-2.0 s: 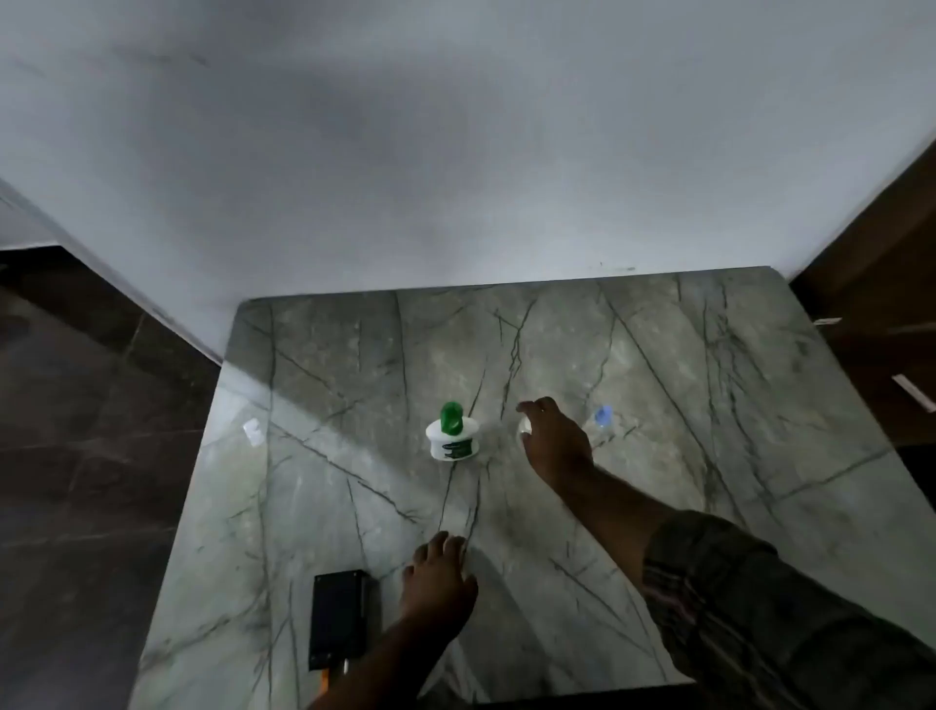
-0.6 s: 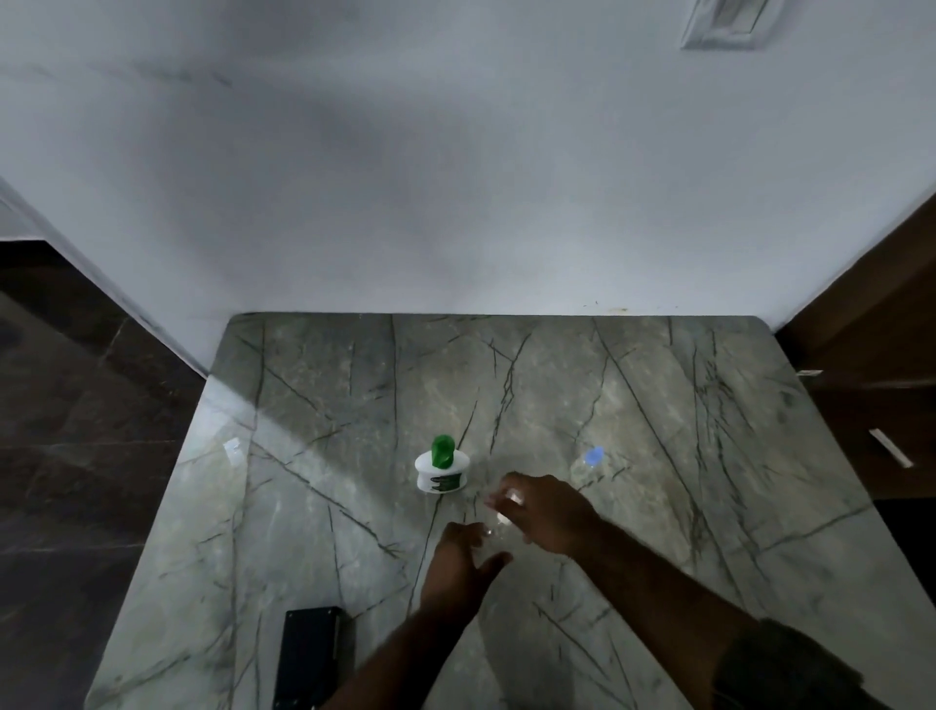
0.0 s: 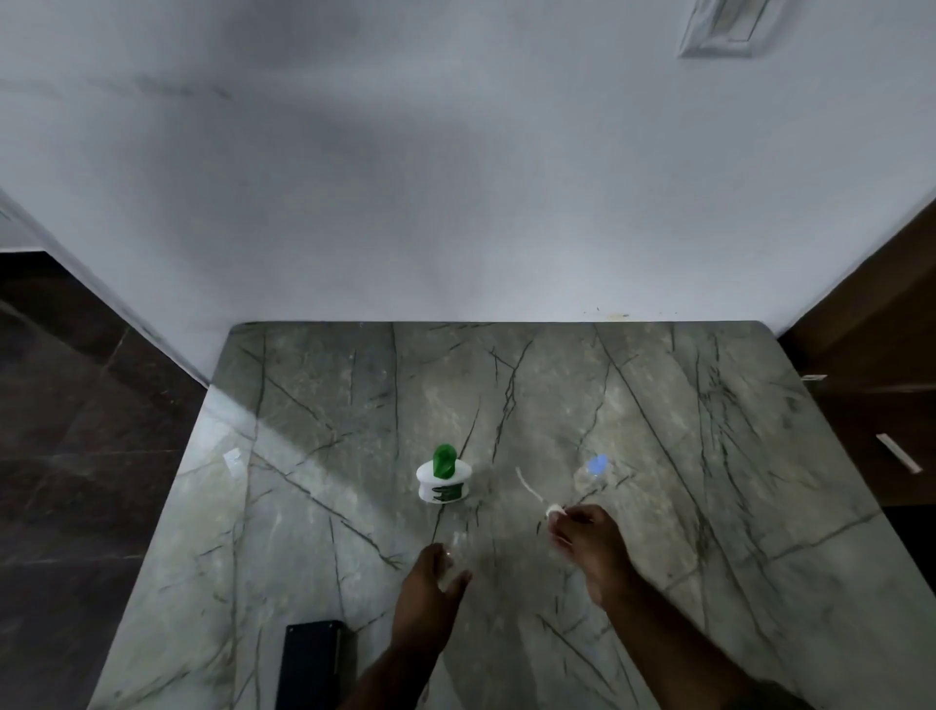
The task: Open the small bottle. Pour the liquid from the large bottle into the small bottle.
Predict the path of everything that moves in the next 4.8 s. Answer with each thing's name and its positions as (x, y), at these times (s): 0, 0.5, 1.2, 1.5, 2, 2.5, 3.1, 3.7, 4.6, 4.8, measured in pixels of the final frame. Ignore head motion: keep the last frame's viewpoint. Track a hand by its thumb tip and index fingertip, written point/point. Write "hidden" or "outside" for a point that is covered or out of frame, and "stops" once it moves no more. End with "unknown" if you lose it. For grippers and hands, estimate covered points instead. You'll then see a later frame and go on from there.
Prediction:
small clear bottle: (449, 567) (433, 553) (435, 567) (438, 568) (425, 541) (451, 543) (457, 519) (430, 501) stops
white spray cap with tube: (556, 514) (550, 488) (559, 454) (567, 449) (550, 395) stops
black power bank: (312, 668) (312, 668) (312, 668) (312, 668) (312, 668) (304, 653) (275, 659) (248, 666) stops
left hand: (471, 573)/(450, 548) (449, 565)/(434, 544) (444, 595)/(426, 566) (450, 596)/(429, 563) (446, 554)/(424, 535) (351, 639)/(291, 595) (322, 592)/(287, 580) (451, 517)/(426, 488) stops
right hand: (549, 519)/(560, 522) (538, 503)/(549, 491) (532, 483)/(549, 449) (534, 492)/(550, 457) (436, 498)/(455, 477) (436, 560)/(439, 527) (440, 534)/(455, 498) (444, 447)/(448, 431) (438, 460)/(439, 451) (437, 461)/(440, 452)

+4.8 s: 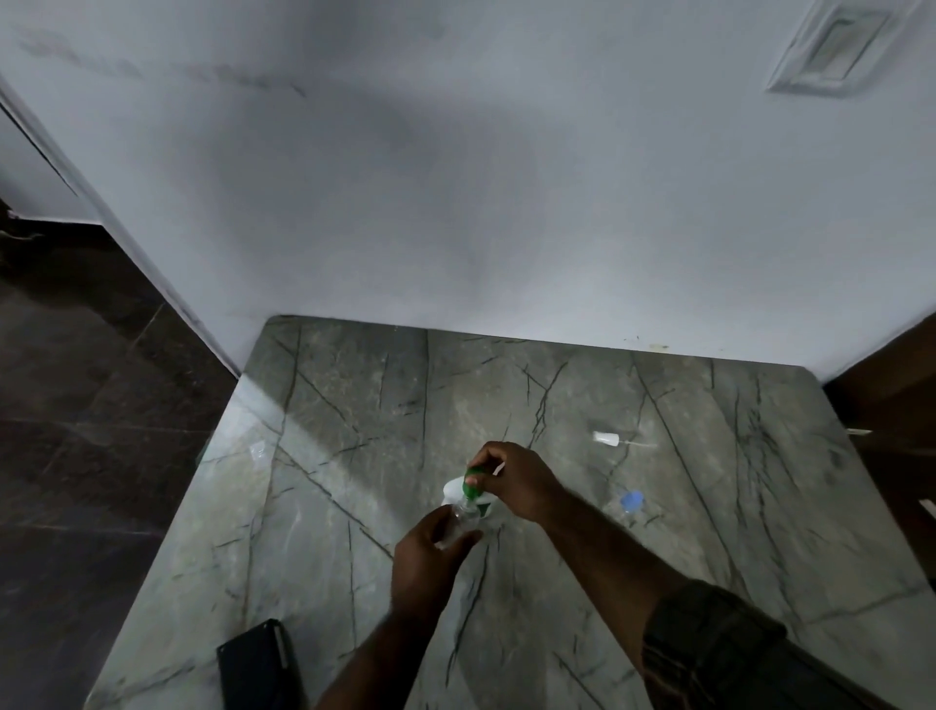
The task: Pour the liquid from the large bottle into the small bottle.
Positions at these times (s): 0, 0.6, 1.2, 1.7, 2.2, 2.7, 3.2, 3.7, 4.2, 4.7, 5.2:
left hand: (481, 533)/(455, 506) (480, 534)/(465, 514) (481, 532)/(459, 506) (483, 532)/(466, 511) (484, 530)/(468, 507) (484, 532)/(468, 508) (482, 529)/(467, 501) (482, 534)/(470, 509) stops

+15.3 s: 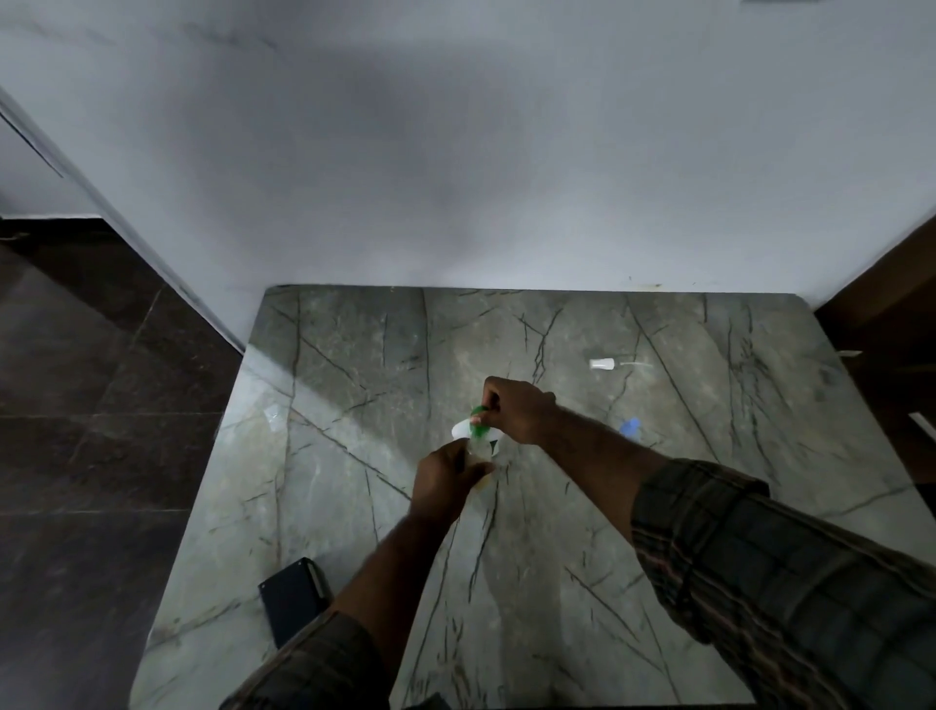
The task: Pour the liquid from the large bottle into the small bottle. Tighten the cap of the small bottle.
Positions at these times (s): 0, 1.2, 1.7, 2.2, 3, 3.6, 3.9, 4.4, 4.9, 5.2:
white spray cap with tube: (603, 363) (603, 363) (603, 363) (603, 363) (603, 363) (603, 363) (603, 363) (606, 358) (599, 365) (623, 329)
left hand: (491, 465)/(482, 453) (492, 465)/(481, 453) (490, 471)/(482, 463) (488, 464)/(481, 450) (491, 462)/(483, 448) (490, 465)/(479, 446) (489, 467)/(478, 447) (496, 471)/(485, 445) (494, 480)/(486, 453) (501, 484)/(488, 459)
right hand: (471, 416)/(490, 410) (473, 418)/(493, 412) (472, 424)/(492, 419) (471, 418)/(493, 411) (474, 416)/(495, 408) (464, 424)/(490, 424) (476, 445)/(491, 434) (603, 369)/(612, 358) (595, 369)/(597, 363) (617, 338)/(621, 332)

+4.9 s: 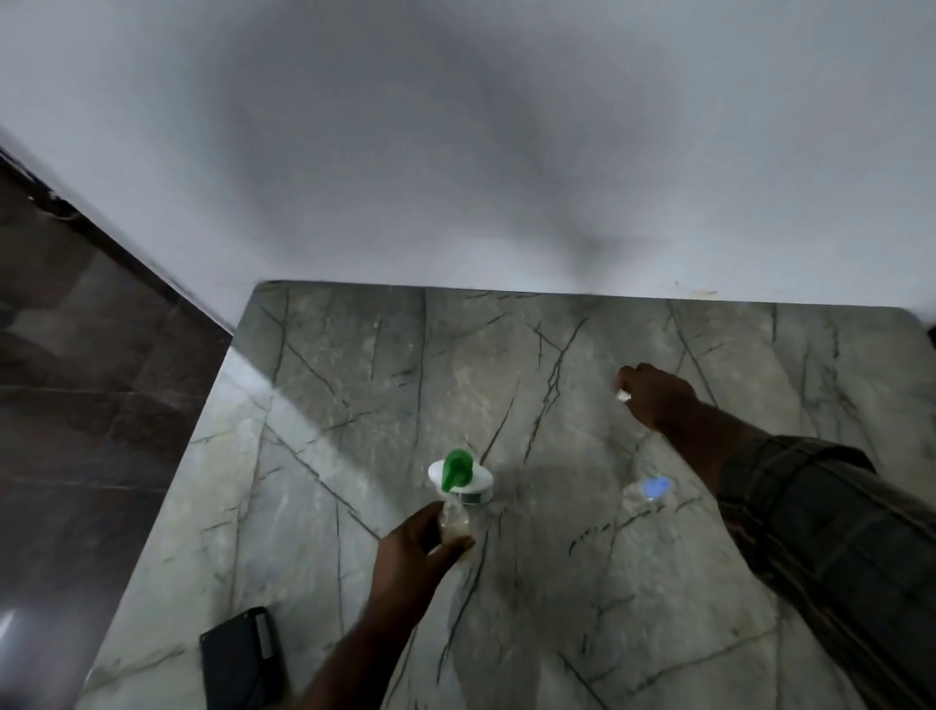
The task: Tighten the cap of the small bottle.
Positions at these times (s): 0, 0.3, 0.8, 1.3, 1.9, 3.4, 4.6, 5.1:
small clear bottle: (455, 523) (462, 527) (474, 544) (470, 541) (478, 560) (483, 558) (461, 567) (524, 520)
white spray cap with tube: (624, 395) (656, 358) (524, 453) (477, 503) (488, 540) (494, 544) (469, 542) (541, 491)
left hand: (471, 544)/(462, 512) (477, 553)/(466, 517) (490, 564)/(474, 517) (483, 568)/(472, 522) (495, 584)/(489, 532) (502, 584)/(498, 535) (482, 592)/(475, 540) (505, 572)/(474, 504)
right hand: (620, 398)/(624, 389) (648, 367)/(655, 359) (522, 450)/(536, 424) (480, 501)/(482, 470) (474, 544)/(482, 527) (477, 537)/(505, 515) (448, 547)/(469, 532) (516, 520)/(533, 491)

